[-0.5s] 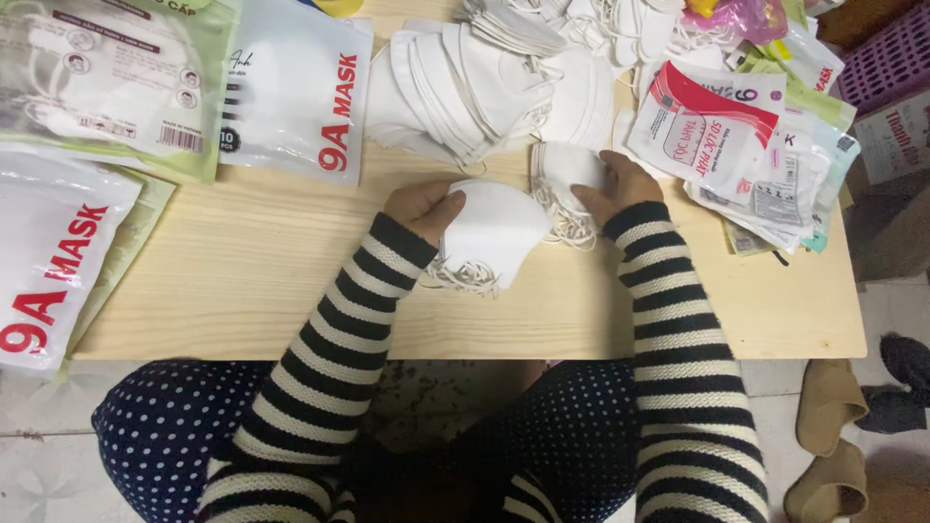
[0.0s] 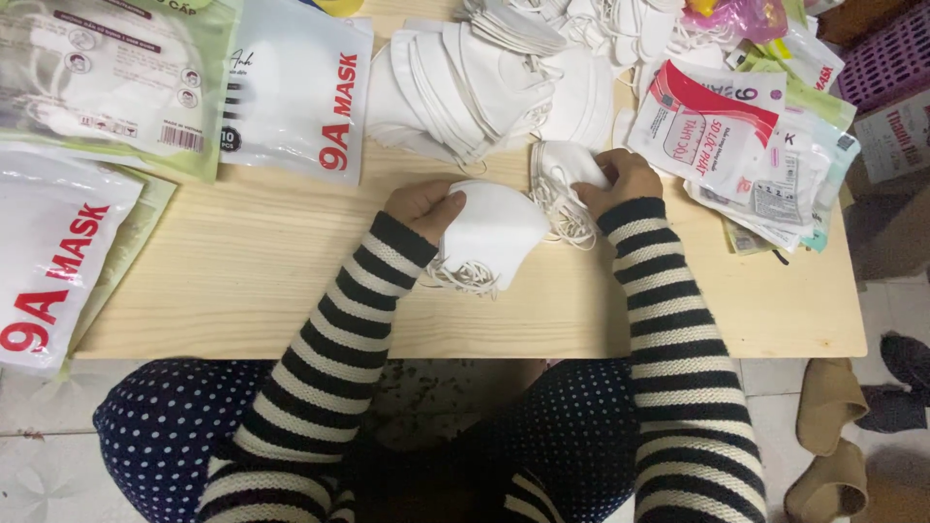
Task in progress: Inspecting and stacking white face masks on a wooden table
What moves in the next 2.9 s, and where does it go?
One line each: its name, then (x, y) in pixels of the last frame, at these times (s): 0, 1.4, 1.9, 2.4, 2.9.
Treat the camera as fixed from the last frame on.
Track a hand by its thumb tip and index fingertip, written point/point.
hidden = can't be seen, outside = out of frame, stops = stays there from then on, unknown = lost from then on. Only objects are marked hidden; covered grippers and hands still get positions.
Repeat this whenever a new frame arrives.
small stack of white face masks: (568, 185) (492, 224) (568, 182) stops
left hand: (464, 194)/(462, 199) (457, 188)/(464, 185) (458, 194)/(457, 207) (461, 194)/(460, 200) (458, 195)/(428, 215)
right hand: (577, 187)/(599, 164) (500, 206)/(509, 200) (575, 175)/(611, 139) (570, 186)/(609, 140) (571, 185)/(604, 145)

